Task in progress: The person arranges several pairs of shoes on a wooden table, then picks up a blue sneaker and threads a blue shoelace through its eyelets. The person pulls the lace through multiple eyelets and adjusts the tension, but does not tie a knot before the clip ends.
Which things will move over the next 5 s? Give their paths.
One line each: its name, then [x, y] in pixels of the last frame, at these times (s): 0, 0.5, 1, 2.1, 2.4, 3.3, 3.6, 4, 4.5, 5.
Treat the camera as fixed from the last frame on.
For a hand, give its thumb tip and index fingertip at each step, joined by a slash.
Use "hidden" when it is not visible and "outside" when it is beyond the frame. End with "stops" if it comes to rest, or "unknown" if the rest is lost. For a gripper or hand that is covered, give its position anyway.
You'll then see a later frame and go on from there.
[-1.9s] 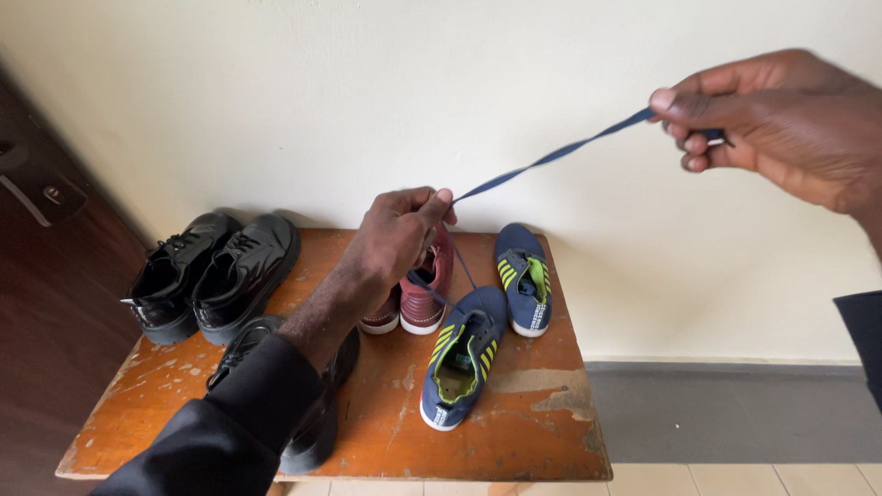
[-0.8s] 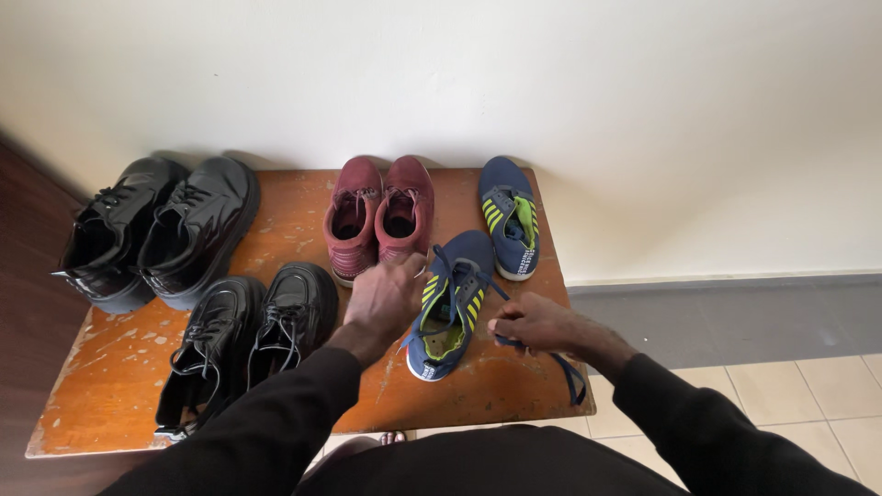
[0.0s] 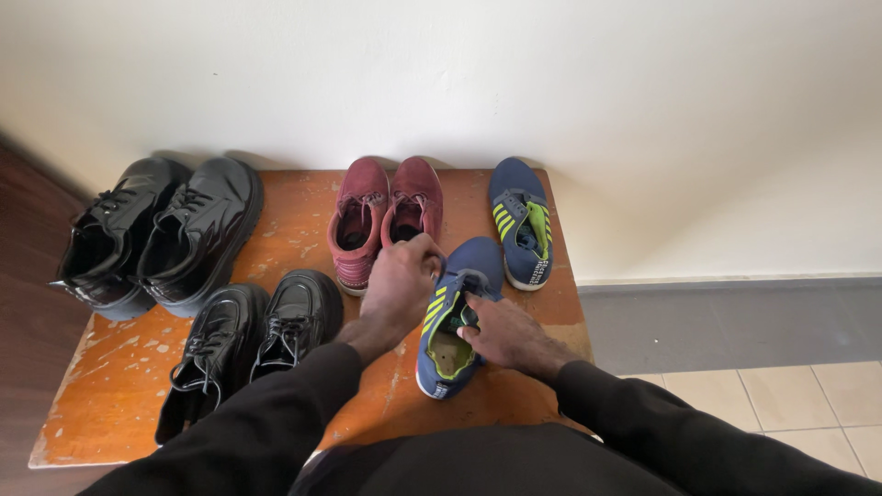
blue sneaker with neon stripes: [458, 316] [462, 322] [468, 330] stops
blue shoelace: [466, 277] [399, 265] [445, 270] [446, 220] [466, 208] [515, 170] [516, 164] [517, 145] [516, 131] [527, 128]
left hand: [432, 257]/[437, 257] [311, 230]/[324, 227] [373, 136]/[396, 162] outside outside outside outside outside outside outside
right hand: [462, 332]/[472, 296] [468, 337]/[475, 310] [517, 237]/[514, 246] outside outside outside outside outside outside outside

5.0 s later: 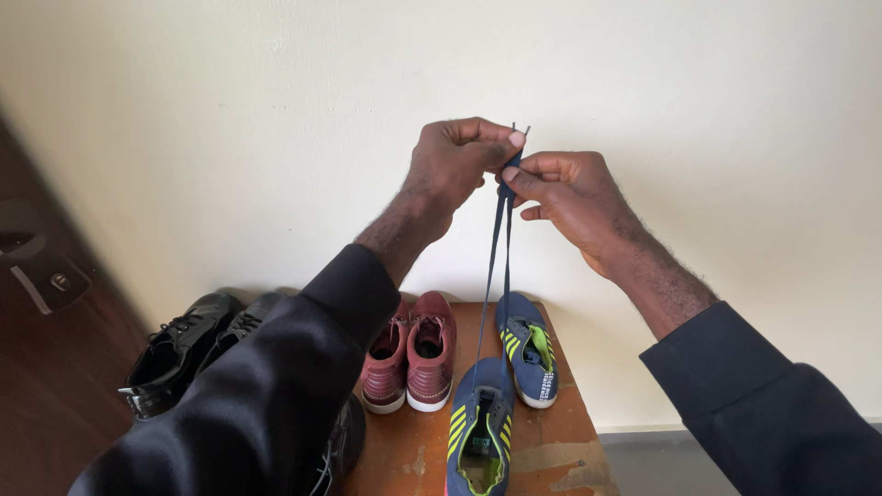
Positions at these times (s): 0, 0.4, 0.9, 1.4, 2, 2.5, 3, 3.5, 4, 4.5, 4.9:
blue sneaker with neon stripes: [480, 431] [480, 431] [480, 431] [478, 411] [476, 438] [487, 430] [513, 366] [521, 368] [521, 378] [518, 390] [516, 399]
blue shoelace: [500, 255] [525, 292] [475, 374] [481, 369] [476, 398] [474, 394] [479, 334] [488, 333] [509, 339] [509, 355] [499, 368]
left hand: [515, 143]/[513, 153] [452, 179]/[463, 176] [438, 356]/[445, 356] [468, 419]/[446, 409] [465, 443]/[440, 427] [472, 432]/[470, 417] [485, 365]/[496, 355] [487, 368]/[500, 352] [500, 384]/[503, 355] [506, 394]/[501, 365] [512, 407]/[497, 365]
right hand: [511, 174]/[499, 182] [543, 192]/[529, 200] [540, 303]/[531, 322] [526, 375]/[519, 386] [510, 436]/[510, 449] [502, 418]/[498, 422] [530, 360]/[523, 351] [525, 354]/[524, 345] [519, 364]/[520, 355] [519, 374]/[521, 370] [510, 378]/[509, 380]

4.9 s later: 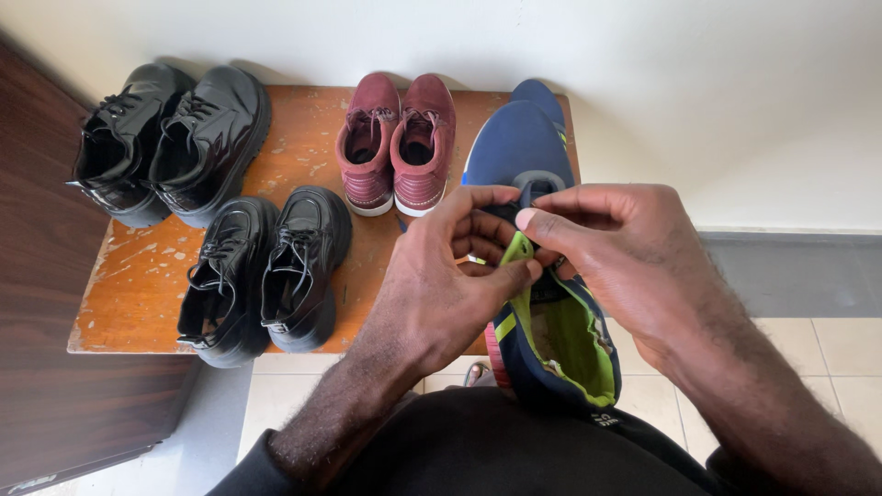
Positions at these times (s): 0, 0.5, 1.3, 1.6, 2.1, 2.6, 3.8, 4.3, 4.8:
blue sneaker with neon stripes: [537, 256] [524, 243] [531, 240] [537, 242] [556, 238] [544, 240] [539, 297] [503, 300] [500, 293]
blue shoelace: [517, 209] [513, 215] [494, 212] [538, 221] [500, 232] [487, 263] [458, 269] [387, 245] [390, 220]
left hand: [532, 269]/[513, 204] [508, 226]/[501, 226] [420, 254]/[429, 235] [541, 234]/[528, 222] [441, 268]/[440, 259] [386, 346]/[391, 332] [378, 244]/[371, 295] [236, 164]/[267, 228] [202, 50]/[243, 148]
right hand: [532, 225]/[527, 223] [529, 229]/[521, 224] [550, 229]/[555, 226] [542, 232]/[547, 231] [580, 229]/[580, 220] [569, 229]/[574, 223] [543, 284]/[544, 276] [498, 269]/[495, 266] [508, 311]/[507, 283]

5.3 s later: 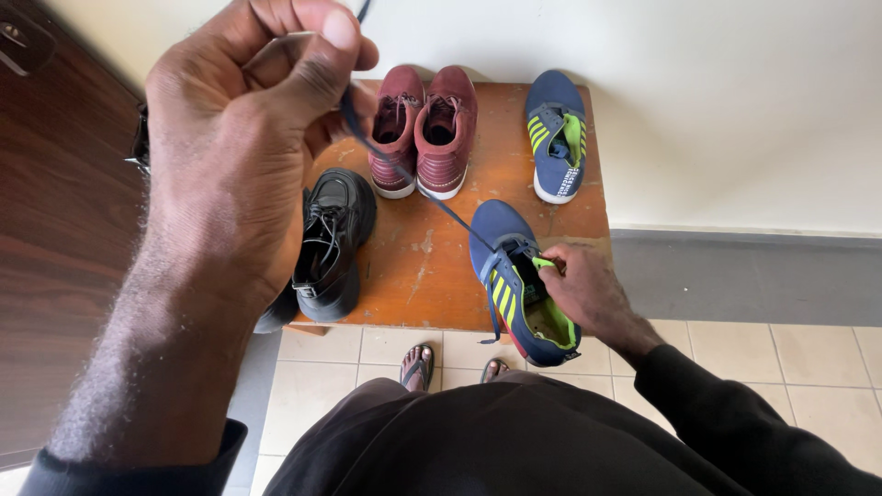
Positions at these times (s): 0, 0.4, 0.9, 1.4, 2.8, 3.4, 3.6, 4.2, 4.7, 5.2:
blue sneaker with neon stripes: [520, 282] [519, 287] [520, 287] [540, 254] [519, 254] [519, 255] [517, 258] [518, 255] [521, 258] [524, 250]
blue shoelace: [430, 197] [430, 225] [489, 262] [510, 244] [517, 240] [519, 240] [514, 237] [517, 235] [516, 240] [523, 233]
left hand: [346, 21]/[358, 30] [397, 85]/[400, 72] [491, 229]/[490, 229] [520, 280]/[513, 281] [521, 265]/[513, 267] [524, 258]/[519, 263] [516, 257]/[521, 266] [524, 257]/[526, 271] [526, 263]/[524, 272] [530, 258]/[532, 265]
right hand: [542, 269]/[542, 261] [538, 267]/[542, 264] [531, 266]/[537, 255] [565, 257]/[574, 231] [550, 274]/[560, 245] [548, 278]/[554, 247] [546, 275]/[550, 245] [548, 274]/[548, 246] [550, 283]/[550, 251] [556, 272]/[558, 241]

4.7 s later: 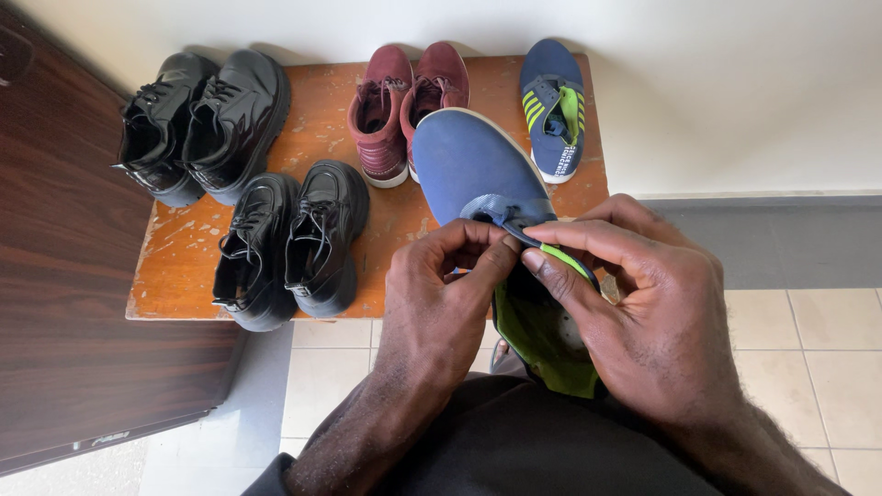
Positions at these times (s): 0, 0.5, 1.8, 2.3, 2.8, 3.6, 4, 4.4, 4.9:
blue sneaker with neon stripes: [506, 240] [509, 231] [504, 228] [497, 203] [489, 192] [427, 181] [442, 186] [455, 168] [464, 180]
blue shoelace: [499, 220] [505, 213] [498, 207] [500, 188] [505, 182] [597, 175] [608, 200] [496, 202] [506, 193]
left hand: [514, 244]/[514, 254] [517, 238]/[521, 245] [516, 229]/[514, 236] [517, 216]/[520, 219] [519, 197]/[520, 220] [429, 179]/[436, 188] [446, 180]/[439, 187] [464, 175]/[459, 183] [472, 176]/[467, 181]
right hand: [537, 263]/[535, 230] [543, 251]/[543, 219] [530, 255]/[525, 222] [514, 257]/[528, 203] [533, 206]/[538, 203] [796, 150]/[782, 172] [718, 233]/[730, 241] [632, 227]/[628, 212] [520, 218]/[526, 215]

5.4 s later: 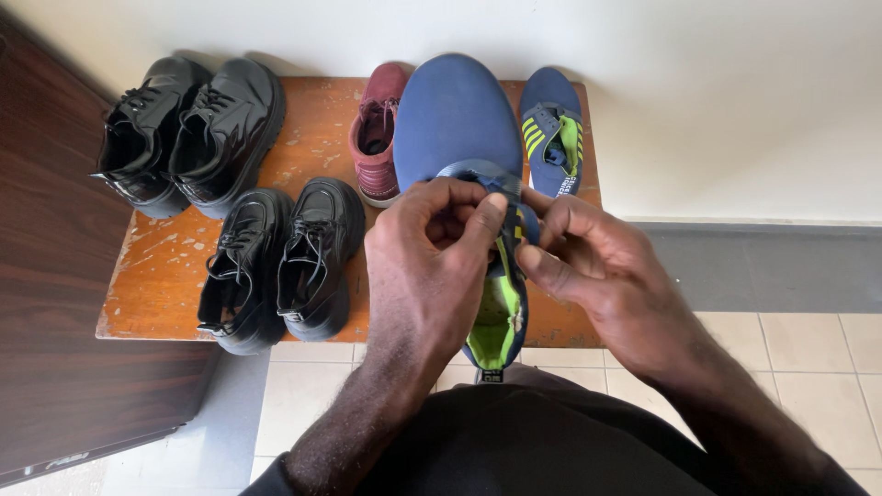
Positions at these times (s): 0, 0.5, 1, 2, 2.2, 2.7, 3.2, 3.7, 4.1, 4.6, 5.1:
blue sneaker with neon stripes: [474, 207] [487, 200] [506, 244] [509, 253] [502, 271] [486, 284] [502, 250] [532, 188] [531, 200] [530, 208] [533, 222]
blue shoelace: [521, 214] [545, 204] [522, 208] [513, 219] [507, 232] [492, 254] [505, 219] [505, 219] [537, 173] [539, 178] [542, 193]
left hand: [496, 201]/[485, 204] [503, 206]/[505, 190] [480, 283]/[423, 186] [457, 277]/[439, 235] [465, 277]/[450, 249] [462, 283]/[446, 267] [474, 263]/[444, 212] [486, 233]/[447, 145] [484, 248]/[452, 153] [484, 254]/[447, 158] [487, 261]/[446, 172]
right hand: [531, 255]/[539, 264] [508, 254]/[518, 233] [551, 251]/[572, 265] [561, 263]/[580, 267] [540, 266]/[553, 270] [516, 280]/[516, 275] [545, 254]/[548, 243] [619, 184]/[607, 166] [603, 176]/[588, 153] [587, 185]/[582, 164] [588, 198]/[589, 183]

